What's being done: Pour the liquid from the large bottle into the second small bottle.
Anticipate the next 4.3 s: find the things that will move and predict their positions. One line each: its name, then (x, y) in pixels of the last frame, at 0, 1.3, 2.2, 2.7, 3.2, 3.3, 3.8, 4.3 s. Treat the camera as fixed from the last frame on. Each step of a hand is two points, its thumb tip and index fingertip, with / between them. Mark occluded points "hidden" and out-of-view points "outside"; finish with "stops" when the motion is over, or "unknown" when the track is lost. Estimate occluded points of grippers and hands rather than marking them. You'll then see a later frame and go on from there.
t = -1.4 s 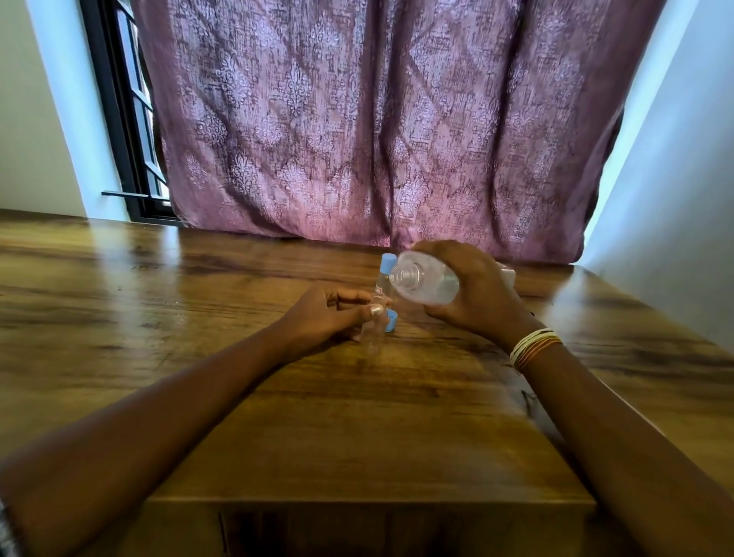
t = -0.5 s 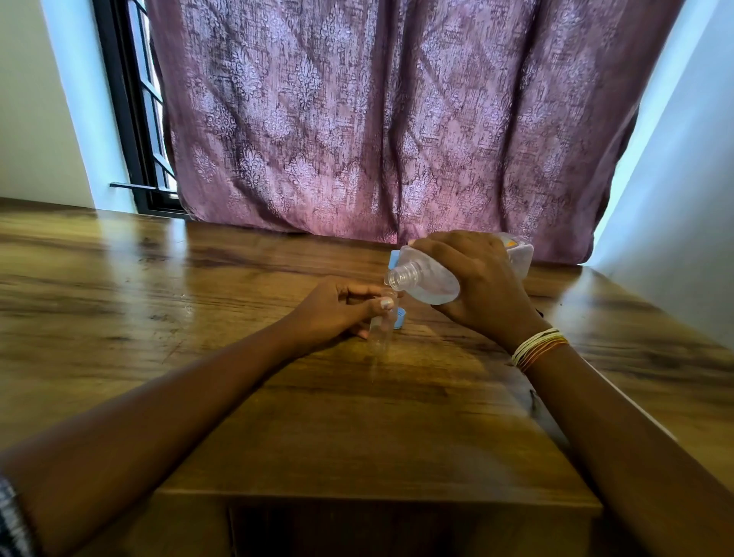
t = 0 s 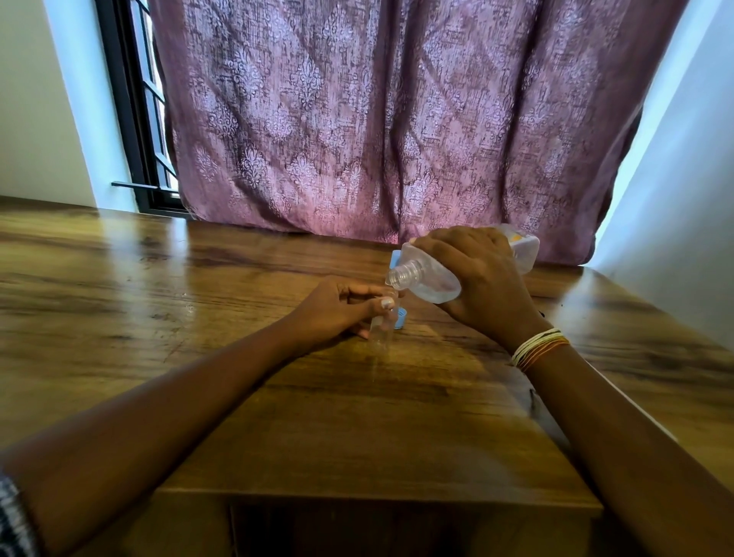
large clear labelled bottle: (464, 264) (466, 261) (465, 261) (462, 263) (455, 269) (448, 271) (460, 255) (461, 243)
left hand: (387, 304)/(399, 298) (387, 303)/(399, 296) (385, 305)/(397, 300) (385, 305)/(397, 300) (386, 306)/(397, 298) (385, 306)/(398, 297) (384, 326)/(395, 300) (378, 322)/(388, 298)
right hand: (418, 281)/(416, 244) (420, 279)/(417, 242) (419, 279)/(418, 242) (418, 281)/(414, 245) (415, 288)/(415, 243) (415, 288)/(420, 236) (455, 232)/(476, 213) (474, 239)/(493, 234)

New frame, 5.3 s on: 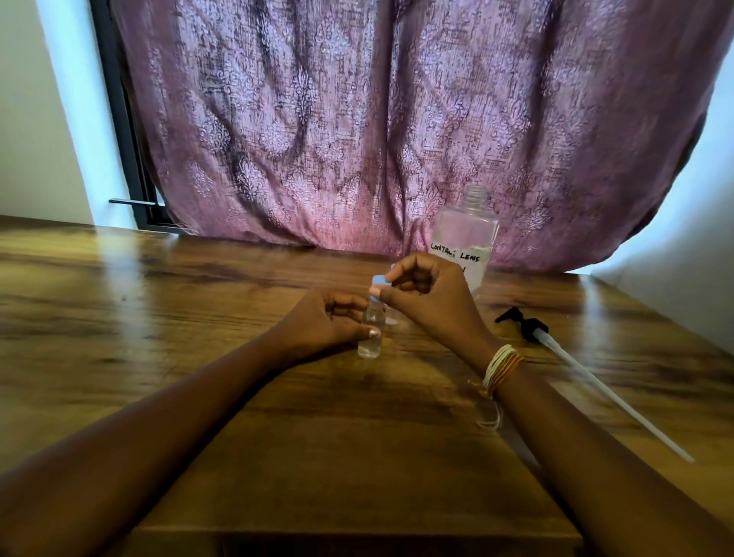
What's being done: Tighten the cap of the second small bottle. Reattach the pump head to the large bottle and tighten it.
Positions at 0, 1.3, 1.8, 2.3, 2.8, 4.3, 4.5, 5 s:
large clear labelled bottle: (462, 248) (462, 248) (462, 248) (462, 248) (462, 248) (486, 304) stops
small clear bottle: (372, 332) (372, 333) (371, 333) (368, 320) (363, 309) hidden hidden hidden
small light blue cap: (377, 292) (377, 297) (376, 298) (373, 289) (366, 280) hidden hidden (366, 278)
black pump head with tube: (571, 362) (571, 362) (571, 362) (571, 362) (571, 362) (639, 132) (672, 71) (558, 152)
left hand: (374, 335)/(384, 316) (377, 335)/(382, 329) (374, 336)/(379, 320) (373, 325)/(376, 308) (389, 326)/(355, 273) (507, 222)/(494, 237) stops
right hand: (375, 287)/(388, 281) (367, 310)/(371, 272) (381, 306)/(369, 277) (372, 302)/(373, 275) (424, 349)/(419, 351) (680, 86)/(697, 62) (714, 15)/(733, 2) (546, 124)/(555, 112)

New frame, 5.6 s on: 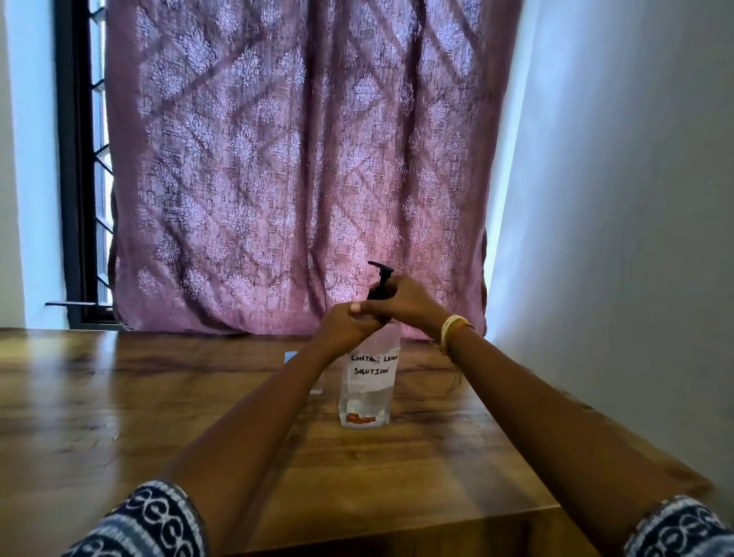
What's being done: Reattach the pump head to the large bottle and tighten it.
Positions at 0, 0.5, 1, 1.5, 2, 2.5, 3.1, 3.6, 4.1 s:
large clear labelled bottle: (370, 369) (371, 370) (370, 370) (369, 370) (369, 370) (369, 369) (368, 365) (359, 348) (357, 346)
black pump head with tube: (378, 316) (375, 320) (374, 319) (374, 321) (373, 321) (373, 321) (372, 320) (360, 308) (360, 306)
left hand: (385, 314)/(380, 317) (387, 318)/(376, 318) (385, 321)/(378, 318) (389, 321)/(381, 316) (388, 324)/(379, 317) (392, 325)/(371, 315) (306, 395)/(262, 362) (284, 388)/(290, 388) (301, 394)/(290, 378)
right hand: (359, 304)/(373, 299) (353, 296)/(382, 295) (351, 302)/(380, 294) (360, 302)/(370, 291) (360, 298)/(364, 294) (370, 305)/(374, 290) (349, 413)/(365, 379) (339, 385)/(357, 360) (340, 392)/(360, 362)

